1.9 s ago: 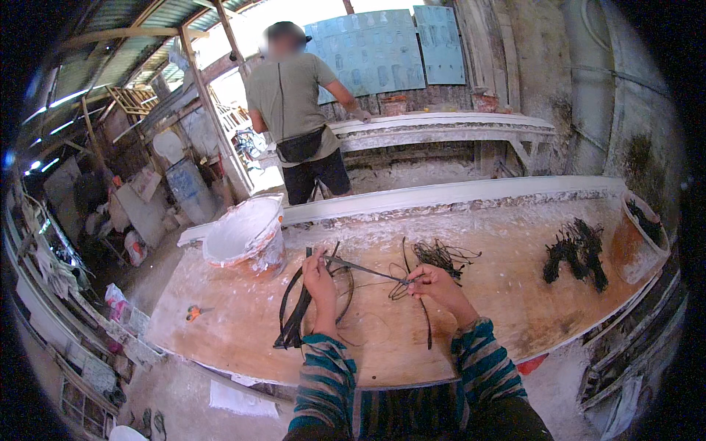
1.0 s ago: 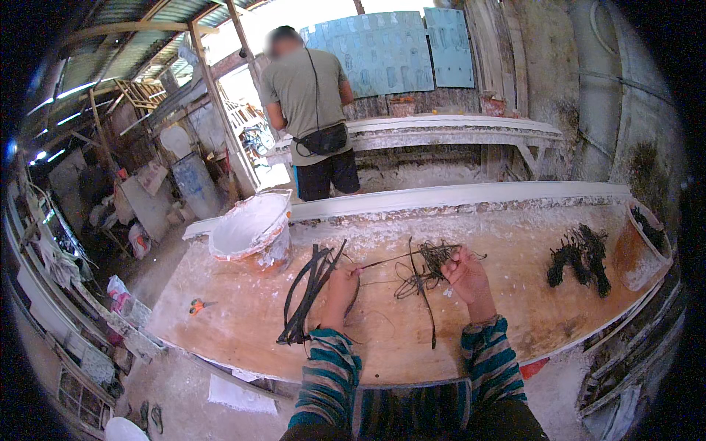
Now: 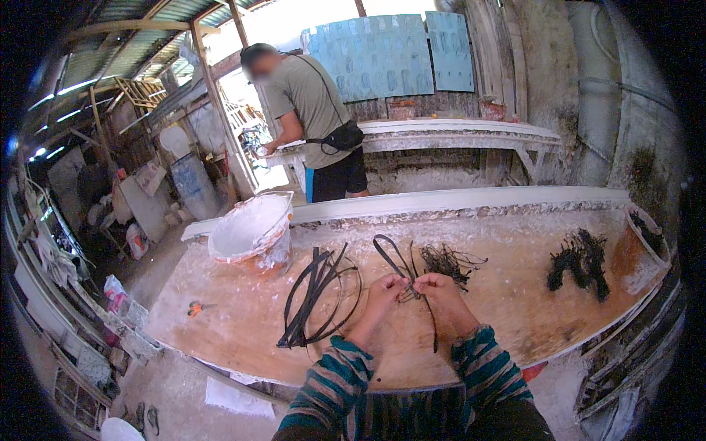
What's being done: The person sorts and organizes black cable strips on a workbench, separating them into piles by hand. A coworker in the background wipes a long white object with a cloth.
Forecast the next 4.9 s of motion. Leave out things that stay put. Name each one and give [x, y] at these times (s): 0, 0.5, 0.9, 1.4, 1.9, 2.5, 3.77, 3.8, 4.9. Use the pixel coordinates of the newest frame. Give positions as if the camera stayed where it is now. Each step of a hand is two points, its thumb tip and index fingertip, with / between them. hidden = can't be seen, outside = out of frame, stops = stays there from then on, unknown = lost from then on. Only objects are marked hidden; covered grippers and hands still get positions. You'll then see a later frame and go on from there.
black strip with frayed strands: [387, 254] [388, 260] [394, 252] [392, 250] [386, 251] [390, 252] [380, 255] [380, 255] [413, 253]

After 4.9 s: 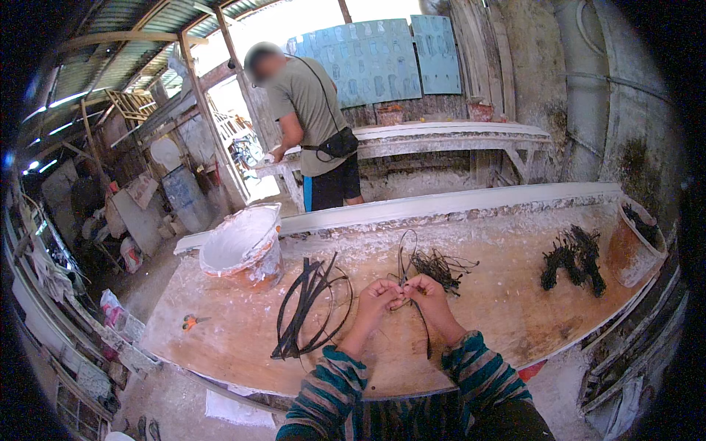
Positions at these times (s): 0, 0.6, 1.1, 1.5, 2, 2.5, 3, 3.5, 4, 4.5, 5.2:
black strip with frayed strands: [403, 260] [401, 286] [401, 290] [403, 304] [403, 290] [405, 293] [397, 300] [412, 302] [416, 305] stops
left hand: [396, 288]/[397, 286] [398, 290]/[401, 285] [398, 289]/[397, 279] [403, 296]/[402, 286] [404, 296]/[398, 282] [400, 295]/[390, 269] [396, 290]/[395, 282] [396, 289]/[397, 285] [399, 293]/[400, 287] [399, 292]/[401, 289] [395, 289]/[396, 291]

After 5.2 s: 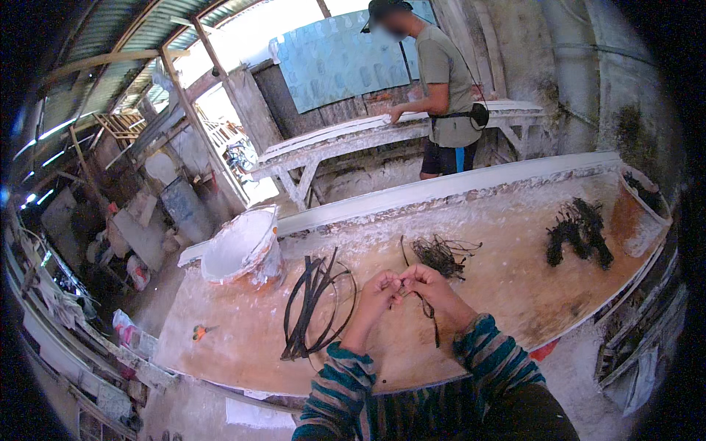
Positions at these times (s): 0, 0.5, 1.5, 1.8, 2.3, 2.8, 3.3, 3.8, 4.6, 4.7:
black strip with frayed strands: [420, 298] [416, 297] [414, 308] [414, 308] [410, 301] [406, 304] [403, 301] [413, 277] [399, 279] [399, 279]
left hand: [398, 280]/[399, 281] [389, 274]/[391, 275] [399, 278]/[400, 282] [396, 276]/[399, 276] [397, 278]/[398, 274] [397, 277]/[401, 276] [389, 274]/[393, 275] [407, 287]/[407, 270] [381, 277]/[381, 277] [381, 278]/[382, 278]
right hand: [406, 283]/[403, 278] [405, 282]/[413, 280] [405, 287]/[409, 286] [405, 287]/[408, 285] [404, 286]/[403, 282] [403, 288]/[405, 291] [400, 290]/[403, 293] [408, 277]/[410, 282] [421, 274]/[416, 268] [421, 276]/[415, 270]

